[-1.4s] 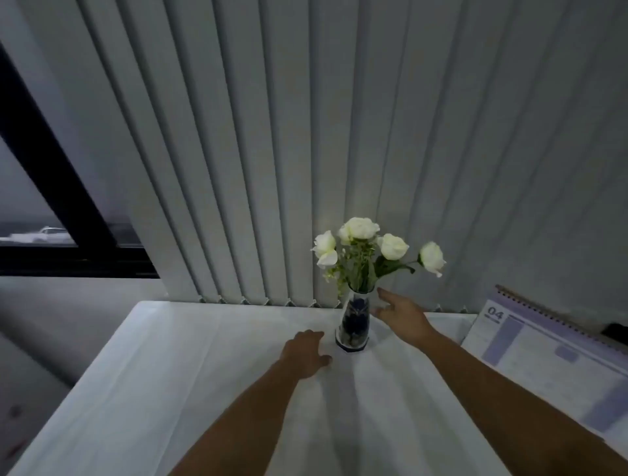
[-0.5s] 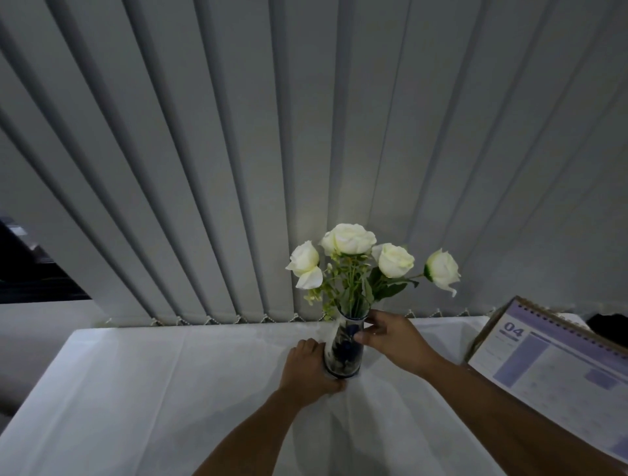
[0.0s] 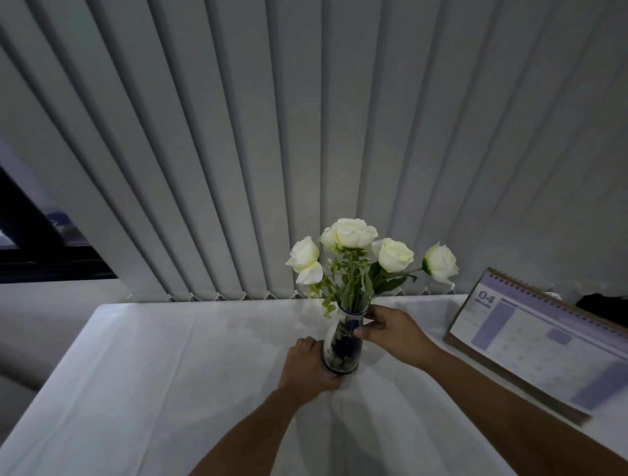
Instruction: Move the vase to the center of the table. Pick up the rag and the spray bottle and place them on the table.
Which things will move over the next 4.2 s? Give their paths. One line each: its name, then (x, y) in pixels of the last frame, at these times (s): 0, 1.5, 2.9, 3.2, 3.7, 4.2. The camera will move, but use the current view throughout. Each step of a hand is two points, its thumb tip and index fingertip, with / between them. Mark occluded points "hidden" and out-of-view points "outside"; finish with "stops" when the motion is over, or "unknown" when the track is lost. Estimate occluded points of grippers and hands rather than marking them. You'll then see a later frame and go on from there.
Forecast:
blue and white vase with white roses: (346, 327) outside stops
left hand: (343, 376)/(324, 353) outside outside outside outside outside
right hand: (354, 333)/(349, 314) outside outside unknown

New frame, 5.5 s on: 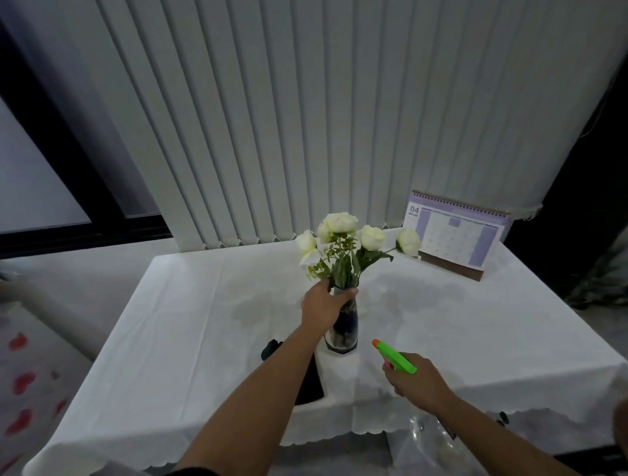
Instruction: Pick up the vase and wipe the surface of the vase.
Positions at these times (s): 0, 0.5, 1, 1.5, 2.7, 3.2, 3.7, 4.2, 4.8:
blue and white vase with white roses: (343, 307) (324, 288) (308, 284) (315, 298) (243, 314) (214, 285) (233, 273) (228, 274) (238, 281)
black rag: (299, 375) (299, 375) (299, 375) (299, 375) (267, 374) (189, 327) (226, 334) (216, 337) (222, 328)
clear spray bottle with green nozzle: (425, 409) (400, 361) (389, 377) (400, 314) (395, 320) stops
left hand: (355, 287)/(341, 286) (327, 266)/(322, 268) (309, 260)/(304, 265) (320, 276)/(311, 286) (249, 286)/(239, 293) (208, 259)/(209, 275) (227, 239)/(228, 253) (220, 241)/(222, 257) (232, 246)/(233, 261)
right hand: (388, 370)/(392, 380) (366, 324)/(374, 331) (348, 345)/(355, 349) (385, 286)/(398, 287) (282, 383)/(293, 355) (221, 337)/(250, 306) (273, 330)/(278, 310) (268, 336)/(266, 317) (276, 313)/(278, 292)

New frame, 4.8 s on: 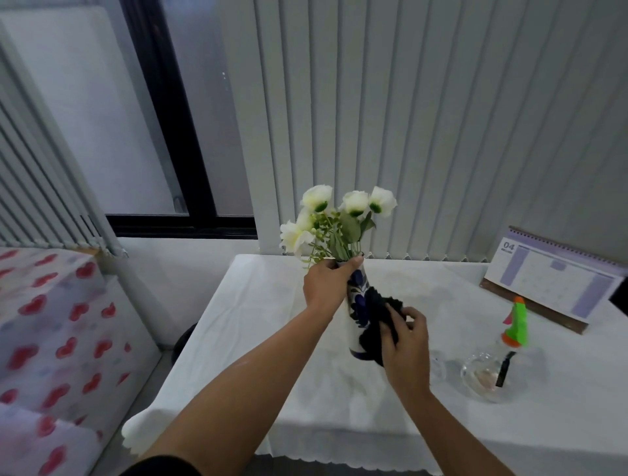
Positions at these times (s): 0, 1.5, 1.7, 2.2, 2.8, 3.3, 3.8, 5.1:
blue and white vase with white roses: (356, 287) (354, 310) (350, 313) (342, 326) (350, 315) (369, 278) (373, 286) (361, 276)
black rag: (379, 326) (366, 323) (361, 357) (386, 380) (397, 348) (370, 292) (359, 295) (378, 359)
left hand: (360, 253)/(350, 268) (363, 292)/(360, 291) (358, 297)/(353, 295) (352, 327)/(337, 311) (358, 356)/(340, 332) (377, 328)/(355, 318) (378, 342)/(352, 328) (369, 324)/(354, 307)
right hand: (386, 325)/(388, 305) (374, 304)/(362, 310) (370, 339)/(360, 343) (394, 362)/(386, 363) (407, 346)/(405, 339) (370, 313)/(361, 301) (371, 315)/(356, 301) (381, 345)/(374, 342)

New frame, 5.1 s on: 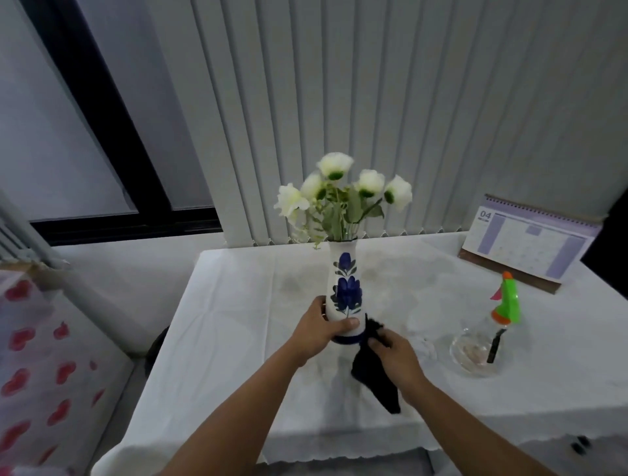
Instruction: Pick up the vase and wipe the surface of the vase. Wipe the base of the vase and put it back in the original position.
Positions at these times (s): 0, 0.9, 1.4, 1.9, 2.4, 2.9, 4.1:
blue and white vase with white roses: (343, 268) (326, 318) stops
clear glass coaster: (422, 348) (422, 348) (422, 348) (408, 371) (389, 372) stops
black rag: (374, 366) (441, 397) (459, 396) (422, 370) (410, 381) (390, 373) (405, 361)
left hand: (357, 322)/(338, 303) (347, 350)/(318, 328) (416, 371)/(381, 346) (421, 391)/(390, 360) (395, 395)/(365, 366) (401, 394)/(373, 358) (397, 397)/(370, 360)
right hand: (371, 341)/(364, 338) (442, 373)/(437, 366) (469, 380)/(461, 367) (428, 366)/(411, 355) (413, 374)/(401, 376) (395, 372)/(374, 359) (438, 402)/(418, 379)

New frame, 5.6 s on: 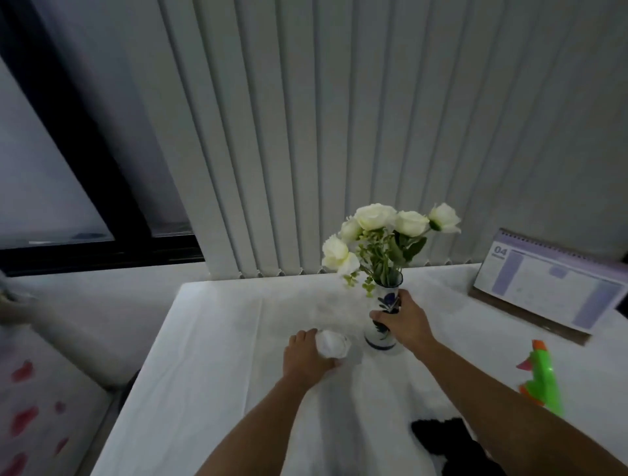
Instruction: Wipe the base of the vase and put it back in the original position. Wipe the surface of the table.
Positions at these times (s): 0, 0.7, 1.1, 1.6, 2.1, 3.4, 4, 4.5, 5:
blue and white vase with white roses: (387, 301) (419, 264) (396, 256) (390, 258) stops
clear glass coaster: (333, 343) (388, 281) (383, 280) hidden hidden hidden hidden hidden hidden
black rag: (453, 445) (453, 445) (453, 445) (453, 445) (453, 445) (323, 467) (329, 391) (297, 379) (368, 460)
left hand: (341, 359)/(317, 329) (394, 303)/(369, 283) (371, 312)/(351, 295) (367, 317)/(348, 298) (345, 338)/(332, 319) (252, 428)/(248, 400) (255, 425)/(250, 402) (254, 425)/(249, 399) (252, 431)/(248, 407)
right hand: (370, 312)/(386, 300) (406, 273)/(418, 264) (384, 264)/(394, 254) (376, 267)/(389, 258) (398, 324)/(401, 312) outside/(298, 469) (322, 404)/(316, 383) (289, 392)/(284, 374) outside/(346, 455)

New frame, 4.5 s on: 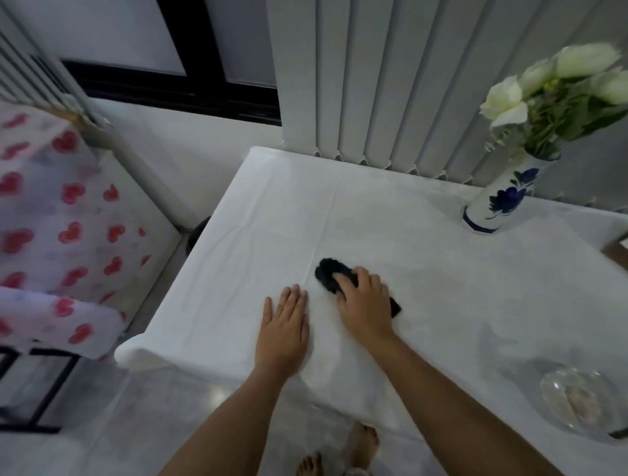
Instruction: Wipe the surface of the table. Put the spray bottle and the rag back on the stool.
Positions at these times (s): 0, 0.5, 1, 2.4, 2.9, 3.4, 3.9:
black rag: (348, 283) (404, 378) (474, 366) outside outside outside outside
clear spray bottle with green nozzle: (599, 404) (599, 404) (599, 404) (557, 354) outside outside outside
left hand: (303, 316)/(301, 290) (302, 321)/(298, 296) (304, 337)/(300, 308) outside outside outside outside
right hand: (343, 296)/(342, 277) (377, 404)/(390, 371) (446, 374)/(467, 357) outside outside outside outside

